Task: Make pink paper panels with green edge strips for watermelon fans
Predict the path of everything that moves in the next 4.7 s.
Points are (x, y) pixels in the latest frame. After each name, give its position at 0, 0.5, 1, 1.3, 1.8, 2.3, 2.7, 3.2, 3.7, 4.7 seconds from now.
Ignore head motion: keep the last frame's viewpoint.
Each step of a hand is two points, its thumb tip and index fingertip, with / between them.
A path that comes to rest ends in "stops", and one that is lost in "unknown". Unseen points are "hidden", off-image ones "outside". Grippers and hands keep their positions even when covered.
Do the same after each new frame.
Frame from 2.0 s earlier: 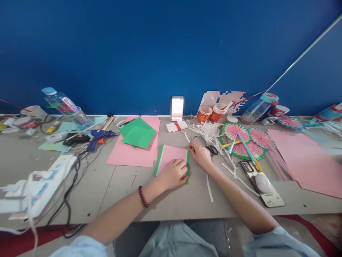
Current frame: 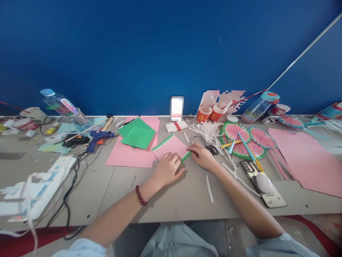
left hand: (183, 168)/(182, 163) (180, 166)/(182, 155) (181, 167)/(183, 158) (182, 168)/(185, 158) (182, 169)/(185, 157) (181, 169)/(185, 157) (182, 169)/(185, 157) (183, 169)/(186, 157) (183, 169)/(186, 157) (178, 164)/(183, 161)
right hand: (194, 153)/(186, 151) (190, 155)/(187, 156) (190, 155)/(187, 155) (195, 155)/(187, 154) (195, 159)/(186, 156) (196, 161)/(189, 157) (198, 159)/(191, 156) (197, 160)/(190, 155) (198, 155)/(195, 157) (196, 152)/(199, 158)

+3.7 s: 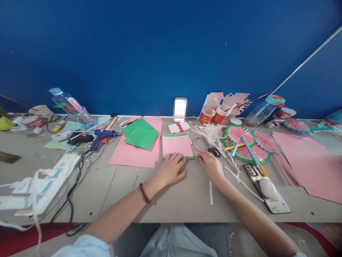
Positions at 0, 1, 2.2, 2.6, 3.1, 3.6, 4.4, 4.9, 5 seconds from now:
pink paper panel with green edge strips: (177, 148) (178, 149) (177, 151) (176, 155) (176, 157) (178, 155) (175, 156) stops
left hand: (185, 170)/(188, 159) (181, 165)/(186, 162) (186, 173)/(187, 161) (187, 174)/(189, 170) (188, 177)/(190, 172) (188, 178)/(191, 173) (194, 191)/(193, 175) (188, 175)/(192, 169) (190, 178)/(193, 168)
right hand: (201, 157)/(197, 158) (199, 154)/(202, 160) (196, 166)/(187, 158) (196, 164)/(188, 156) (197, 160)/(191, 153) (203, 153)/(203, 157) (196, 164)/(187, 160) stops

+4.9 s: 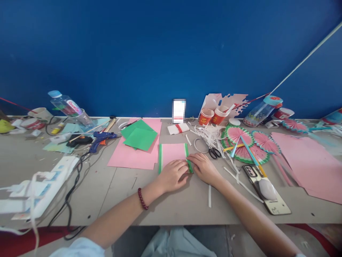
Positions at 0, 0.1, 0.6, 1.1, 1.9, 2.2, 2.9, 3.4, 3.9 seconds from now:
pink paper panel with green edge strips: (174, 158) (174, 158) (174, 162) (175, 164) (177, 166) (177, 166) (176, 145) (177, 157) (175, 156)
left hand: (187, 177)/(191, 171) (189, 180)/(192, 170) (193, 191)/(192, 175) (196, 196)/(194, 176) (162, 152)/(165, 149) (161, 153)/(166, 150) (162, 156)/(165, 157) (174, 171)/(176, 171) (186, 166)/(186, 165)
right hand: (196, 165)/(186, 159) (195, 165)/(185, 159) (193, 163)/(185, 157) (190, 161)/(185, 153) (190, 155)/(185, 150) (186, 155)/(184, 149) (200, 154)/(193, 151) (193, 170)/(189, 170) (191, 164)/(191, 166)

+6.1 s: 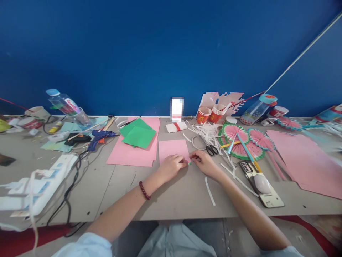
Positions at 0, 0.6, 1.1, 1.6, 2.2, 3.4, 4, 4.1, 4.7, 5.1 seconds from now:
pink paper panel with green edge strips: (174, 153) (171, 149) (177, 148) (172, 146) stops
left hand: (184, 165)/(187, 166) (182, 161)/(185, 160) (182, 159)/(181, 160) (178, 154)/(177, 156) (179, 155)/(178, 155) (175, 155)/(175, 156) (178, 155)/(176, 156) (178, 155)/(176, 156) (176, 154)/(175, 156) (176, 154)/(175, 154)

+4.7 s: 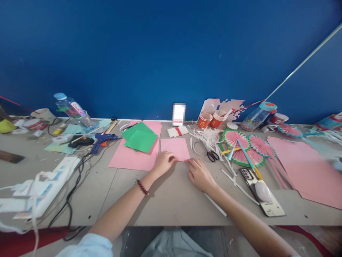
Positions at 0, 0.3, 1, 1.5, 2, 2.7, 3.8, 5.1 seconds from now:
left hand: (177, 158)/(177, 160) (177, 159)/(176, 159) (169, 160)/(169, 160) (165, 159)/(167, 161) (164, 159)/(165, 160) (161, 155)/(162, 157) (173, 173)/(174, 162) (175, 176)/(176, 162)
right hand: (191, 170)/(183, 162) (191, 170)/(183, 162) (190, 170)/(183, 162) (190, 170)/(183, 162) (190, 170)/(183, 161) (189, 171)/(183, 161) (189, 172)/(183, 161) (182, 172)/(178, 161)

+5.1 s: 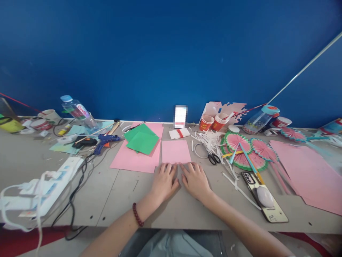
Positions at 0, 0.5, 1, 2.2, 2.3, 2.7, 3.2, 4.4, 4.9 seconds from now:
pink paper panel with green edge strips: (176, 152) (176, 152) (176, 153) (175, 153) (176, 154) (180, 152) (185, 159) (181, 177) (178, 156)
left hand: (176, 178)/(178, 165) (174, 177)/(175, 163) (174, 176)/(174, 164) (166, 165)/(171, 162) (167, 166)/(172, 163) (169, 164)/(171, 156) (177, 166)/(180, 163) (169, 163)/(171, 161) (165, 146)/(168, 148)
right hand: (183, 175)/(180, 164) (190, 172)/(186, 165) (191, 173)/(186, 165) (190, 165)/(188, 164) (191, 165)/(189, 165) (194, 167)/(189, 165) (193, 165)/(189, 161) (193, 159)/(191, 162) (194, 143)/(191, 145)

